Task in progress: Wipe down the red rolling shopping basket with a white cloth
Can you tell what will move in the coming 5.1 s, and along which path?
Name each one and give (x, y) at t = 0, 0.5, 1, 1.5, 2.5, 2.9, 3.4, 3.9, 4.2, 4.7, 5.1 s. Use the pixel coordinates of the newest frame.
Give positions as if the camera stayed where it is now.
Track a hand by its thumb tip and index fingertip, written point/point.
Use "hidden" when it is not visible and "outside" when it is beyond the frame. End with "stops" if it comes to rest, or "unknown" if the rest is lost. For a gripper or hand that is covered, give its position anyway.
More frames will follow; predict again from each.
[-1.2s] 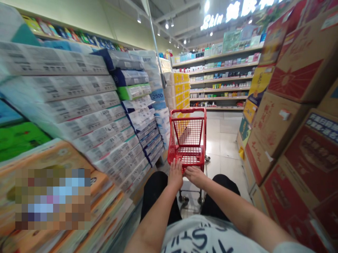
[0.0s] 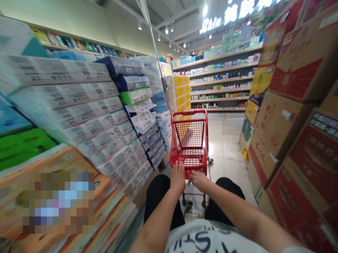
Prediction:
white cloth: (190, 181) (189, 180) (189, 179) (191, 182) (195, 177) (198, 178) (196, 177) (197, 177) (194, 174) (195, 177) (197, 178)
right hand: (188, 177)/(189, 179) (188, 180)/(189, 181) (190, 178)/(190, 180) (191, 181)/(192, 183) (195, 178)/(195, 179) (195, 177)/(197, 179) stops

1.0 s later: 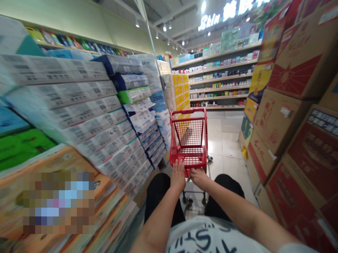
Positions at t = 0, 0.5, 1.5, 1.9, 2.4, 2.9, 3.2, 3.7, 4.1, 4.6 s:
white cloth: (189, 178) (191, 181) (194, 176) (197, 177) (195, 176) (197, 176) (193, 173) (195, 176) (196, 177) (192, 173)
right hand: (189, 177)/(190, 179) (191, 180)/(192, 182) (195, 177)/(195, 178) (195, 176)/(196, 178) stops

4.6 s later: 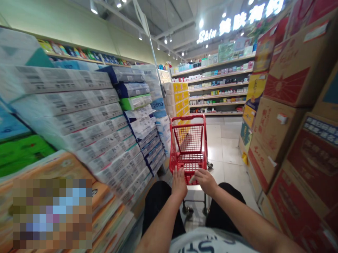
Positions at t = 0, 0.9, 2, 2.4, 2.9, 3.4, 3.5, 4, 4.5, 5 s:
red rolling shopping basket: (189, 150) (188, 149) (191, 152) (195, 154) (206, 152) (214, 153) (216, 152) stops
white cloth: (192, 179) (193, 174) (190, 174) (187, 178) (187, 180) (188, 171) (188, 175) (184, 174) (186, 174) (189, 174)
left hand: (181, 181)/(184, 168) (180, 180)/(183, 169) (177, 181)/(181, 170) (175, 183)/(179, 174) (176, 178)/(179, 169) (179, 178)/(184, 166) (179, 177)/(184, 167) (177, 181)/(184, 169) (180, 181)/(185, 169) (183, 179)/(187, 168)
right hand: (195, 178)/(194, 181) (195, 173)/(194, 177) (194, 176)/(193, 174) (192, 181)/(191, 180) (190, 186)/(187, 179) (193, 176)/(188, 172) (193, 180)/(188, 173) (190, 179)/(185, 172) (193, 178)/(186, 173) (196, 182)/(189, 176)

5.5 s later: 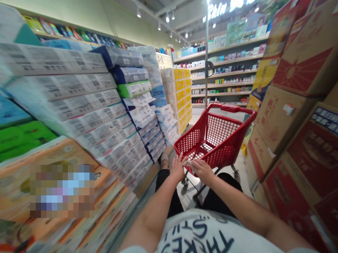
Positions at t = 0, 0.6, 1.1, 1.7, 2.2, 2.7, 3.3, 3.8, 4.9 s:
white cloth: (188, 164) (192, 172) (189, 172) (188, 171) (185, 159) (188, 164) (190, 174) hidden (189, 177)
right hand: (193, 169)/(187, 164) (194, 175)/(194, 176) (192, 173)/(190, 173) (192, 172)/(187, 170) (195, 165)/(188, 161) (190, 170)/(185, 167) (189, 175)/(189, 175) (186, 175)/(186, 175) (188, 177)/(189, 177)

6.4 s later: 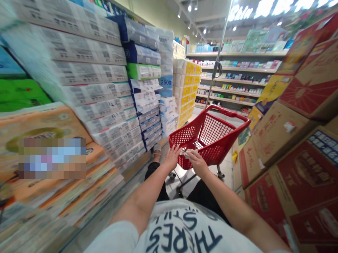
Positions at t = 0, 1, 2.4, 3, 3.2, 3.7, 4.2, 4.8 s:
white cloth: (185, 153) (196, 145) (174, 150) (174, 156) (174, 155) (175, 164) (175, 168) (177, 165)
left hand: (174, 158)/(181, 148) (175, 158)/(180, 148) (169, 157)/(173, 147) (171, 158)/(175, 150) stops
right hand: (190, 159)/(184, 155) (198, 151)/(192, 149) (180, 157)/(173, 153) (176, 162)/(170, 159) (176, 165)/(172, 163) (176, 168)/(174, 167) (178, 169)/(176, 170) (180, 165)/(178, 165)

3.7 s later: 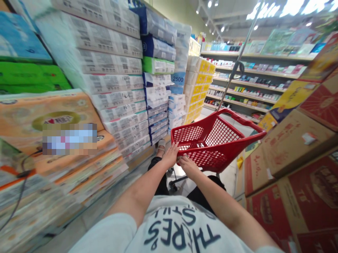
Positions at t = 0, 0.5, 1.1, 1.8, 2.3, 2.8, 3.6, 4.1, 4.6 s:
white cloth: (178, 161) (178, 165) (181, 162) (183, 149) (180, 148) (181, 150) (187, 145) (187, 145) (190, 143)
left hand: (175, 156)/(180, 148) (175, 155)/(180, 148) (175, 155)/(180, 148) (175, 155)/(181, 147) (175, 155)/(181, 147) (175, 155)/(181, 147) (179, 155)/(183, 143) (177, 152)/(183, 141) (178, 152)/(182, 141)
right hand: (180, 164)/(177, 163) (181, 166)/(179, 166) (183, 162)/(182, 162) (190, 154)/(182, 149) (189, 154)/(182, 149) (190, 154)/(184, 149) (193, 149)/(188, 143) (193, 148)/(188, 142) (195, 150)/(188, 143)

